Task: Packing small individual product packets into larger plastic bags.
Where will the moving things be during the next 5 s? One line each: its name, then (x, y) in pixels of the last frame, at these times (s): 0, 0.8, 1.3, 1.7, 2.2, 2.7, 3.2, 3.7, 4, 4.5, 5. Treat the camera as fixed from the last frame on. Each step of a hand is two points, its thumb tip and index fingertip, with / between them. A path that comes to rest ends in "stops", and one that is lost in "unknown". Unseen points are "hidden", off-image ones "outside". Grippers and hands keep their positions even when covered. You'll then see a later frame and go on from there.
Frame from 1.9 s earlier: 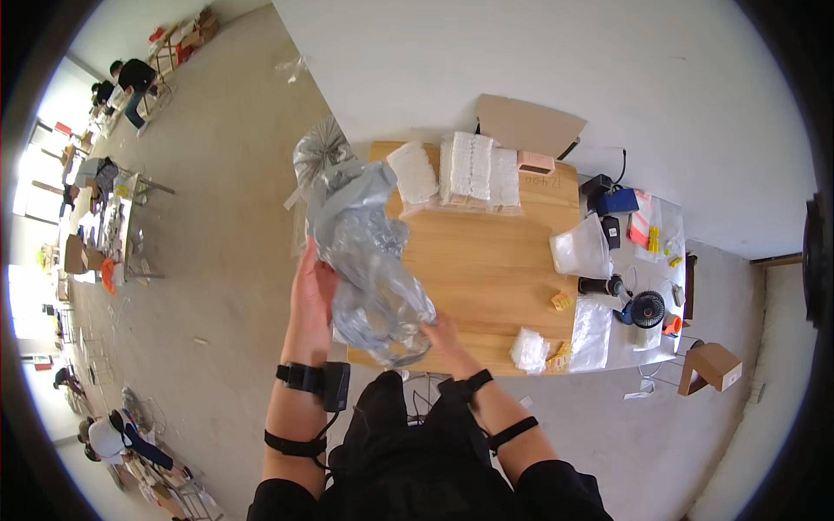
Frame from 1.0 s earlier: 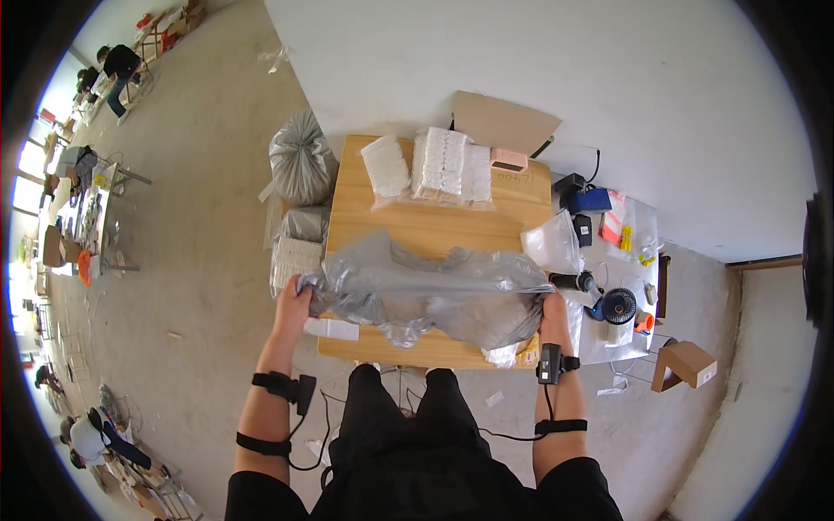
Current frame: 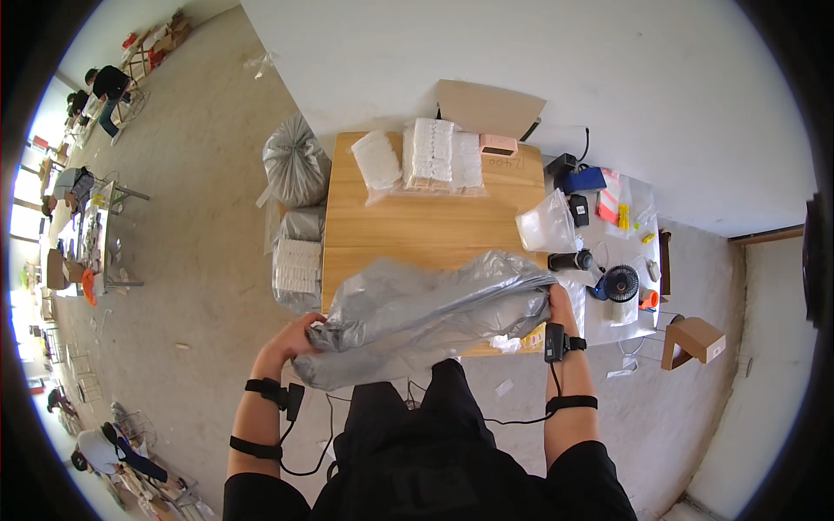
large gray plastic bag: (424, 317) (418, 321) (413, 292) (406, 277) (395, 293) (404, 292) stops
left hand: (327, 346)/(328, 324) (312, 331)/(309, 325) (323, 286)/(307, 276) (371, 301)/(383, 285) (377, 278)/(372, 255) (376, 335)/(368, 302) (365, 334)/(366, 314) (351, 464)/(337, 456) (336, 460)/(325, 452) (340, 502)/(344, 496) outside
right hand: (547, 276)/(533, 272) (527, 281)/(521, 273) (500, 289)/(512, 265) (444, 301)/(434, 285) (443, 361)/(437, 344) (449, 299)/(453, 270) (466, 307)/(463, 291) (509, 469)/(511, 479) (503, 488)/(499, 494) (526, 484)/(522, 498) (608, 500)/(609, 503)

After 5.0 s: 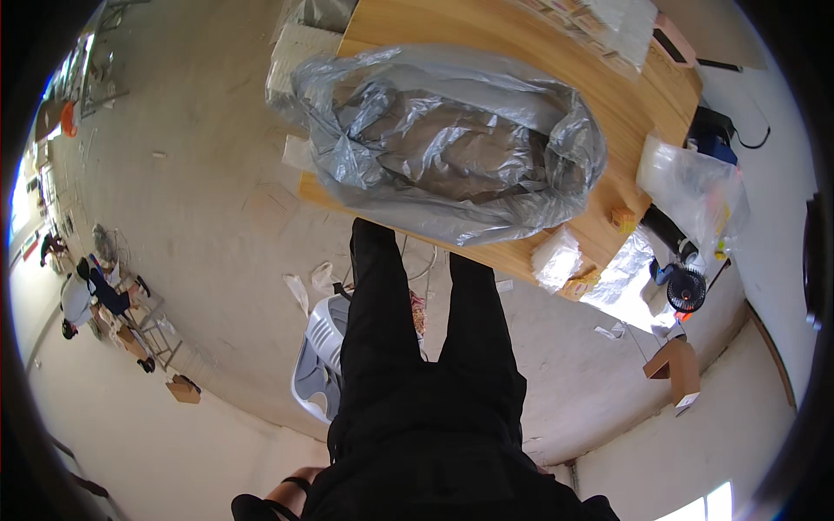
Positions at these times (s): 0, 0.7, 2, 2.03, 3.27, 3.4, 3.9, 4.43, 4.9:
left hand: (322, 470)/(325, 475) (270, 417)/(271, 419) (282, 392)/(280, 387) (281, 390)/(280, 385) (302, 171)/(295, 167) (335, 185)/(332, 171) (392, 209)/(405, 188) (404, 204)/(407, 191) (424, 196)/(426, 169)
right hand: (537, 486)/(535, 485) (511, 400)/(514, 402) (479, 289)/(476, 287) (479, 288)/(475, 287) (440, 273)/(445, 257) (434, 266)/(440, 249) (445, 236)/(460, 218) (455, 215)/(473, 194) (483, 199)/(496, 185)

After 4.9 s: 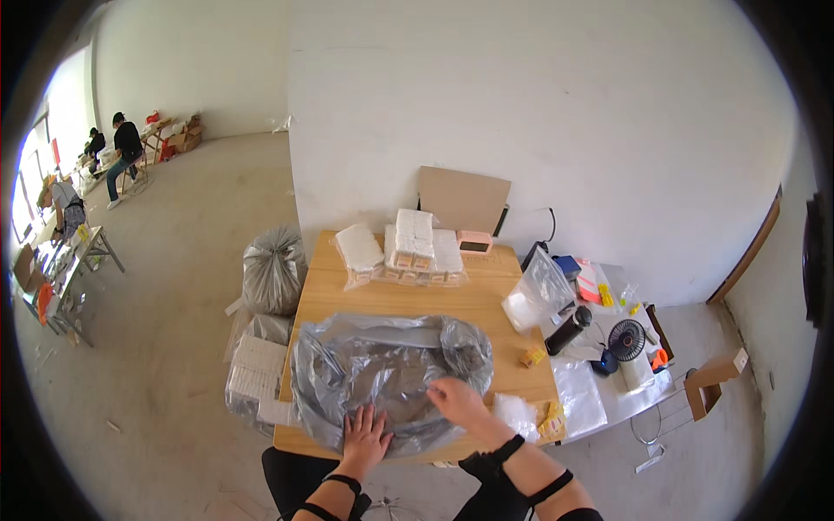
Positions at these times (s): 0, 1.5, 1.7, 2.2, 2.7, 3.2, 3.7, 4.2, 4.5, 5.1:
clear zip bag for cotton swab packets: (414, 236) (420, 396) (414, 416) (410, 415) (415, 411) (403, 411) stops
bunch of cotton swab packets: (414, 236) (419, 396) (413, 415) (409, 415) (414, 412) (405, 409) stops
left hand: (390, 436)/(382, 414) (363, 421)/(361, 408) (354, 422)/(341, 410) (374, 433)/(348, 417) (381, 422)/(373, 411) (408, 421)/(398, 426) (407, 424)/(401, 429) (407, 428)/(399, 429) (406, 425)/(399, 426) (373, 407)/(364, 404)
right hand: (428, 395)/(432, 385) (414, 432)/(412, 430) (416, 444)/(416, 443) (448, 392)/(444, 397) (433, 407)/(437, 405) (414, 436)/(421, 433) (416, 429)/(417, 423) (412, 431)/(416, 427) (415, 425)/(421, 422) (434, 409)/(438, 408)

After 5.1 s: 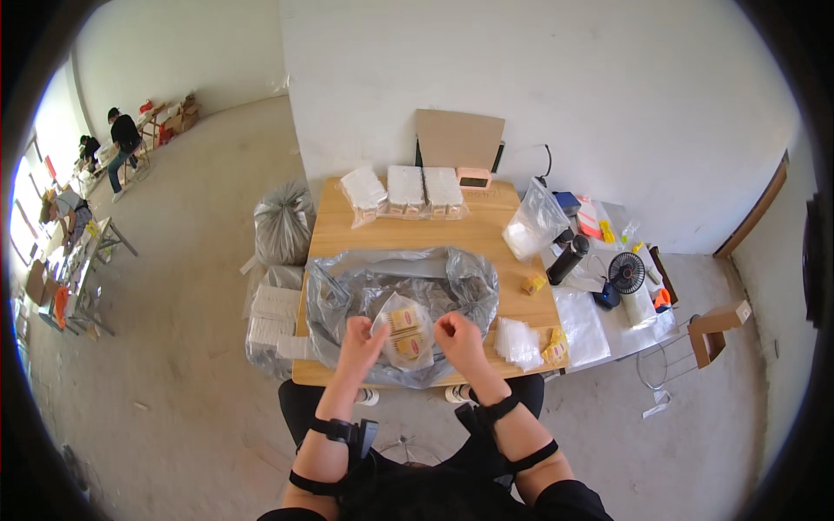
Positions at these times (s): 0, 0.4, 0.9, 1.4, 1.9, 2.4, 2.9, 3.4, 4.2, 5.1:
clear zip bag for cotton swab packets: (405, 333) (396, 330) (427, 302) (401, 285) (399, 261) (410, 271) (413, 287) (411, 289) (410, 273) (441, 297)
bunch of cotton swab packets: (407, 333) (397, 329) (430, 303) (406, 289) (395, 308) (403, 297) stops
left hand: (381, 329)/(372, 329) (362, 325)/(380, 322) (362, 299)/(383, 297) (359, 326)/(342, 318) (360, 326)/(347, 319) (375, 311)/(368, 297) (385, 277)/(382, 276) (384, 261)/(383, 264) (358, 232)/(353, 234) (381, 326)/(378, 314)
right hand: (437, 327)/(441, 327) (440, 330)/(441, 334) (477, 305)/(460, 304) (416, 275)/(437, 248) (410, 243)/(428, 209) (416, 292)/(419, 245) (430, 299)/(437, 257) (439, 309)/(449, 296) (469, 229)/(476, 225) (491, 245)/(488, 249)

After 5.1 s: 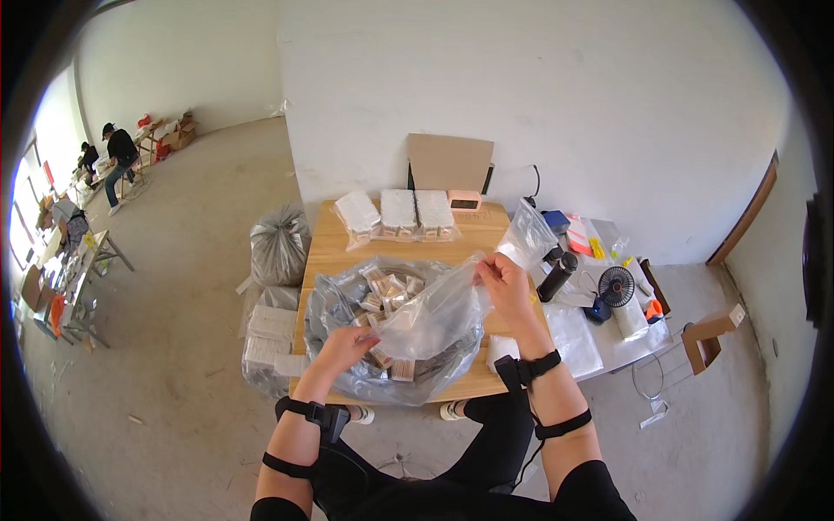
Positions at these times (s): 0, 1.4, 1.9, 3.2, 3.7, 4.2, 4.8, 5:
clear zip bag for cotton swab packets: (433, 317) (506, 337) (572, 340) (564, 334) (575, 332) stops
white tissue: hidden (572, 294) (572, 294) (572, 294) (576, 293) (585, 315) (614, 334) (613, 329)
left hand: (376, 344)/(373, 333) (438, 328)/(435, 326) (454, 346)/(454, 344) (416, 353)/(416, 347) (417, 347)/(417, 343) (417, 342)/(417, 340) (431, 340)/(430, 346) (427, 343)/(425, 344)
right hand: (480, 266)/(477, 269) (550, 342)/(546, 344) (600, 374)/(595, 378) (589, 357)/(599, 354) (580, 312)/(579, 309) (597, 318)/(595, 322) (619, 343)/(624, 341) (618, 343)/(625, 335)

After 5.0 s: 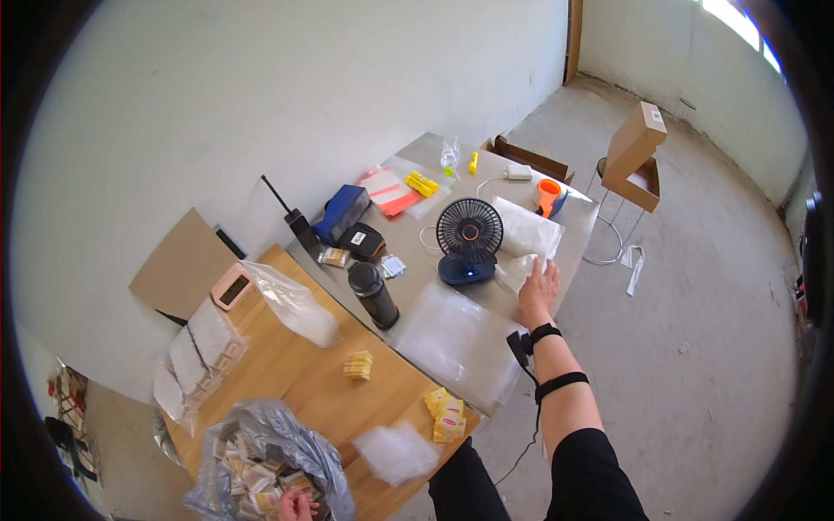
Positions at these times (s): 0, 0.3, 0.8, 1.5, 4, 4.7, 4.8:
black water bottle: (374, 294) (374, 294) (374, 294) (350, 279) (244, 461) stops
small blue and white sachet: (392, 266) (392, 266) (392, 266) (392, 266) outside outside outside
left hand: (302, 494)/(305, 490) (306, 490)/(306, 484) (308, 495)/(285, 480) (329, 504)/(301, 478) outside outside outside
right hand: (536, 278)/(539, 261) (520, 292)/(517, 282) (433, 319)/(437, 291) (352, 302)/(362, 272) outside outside outside

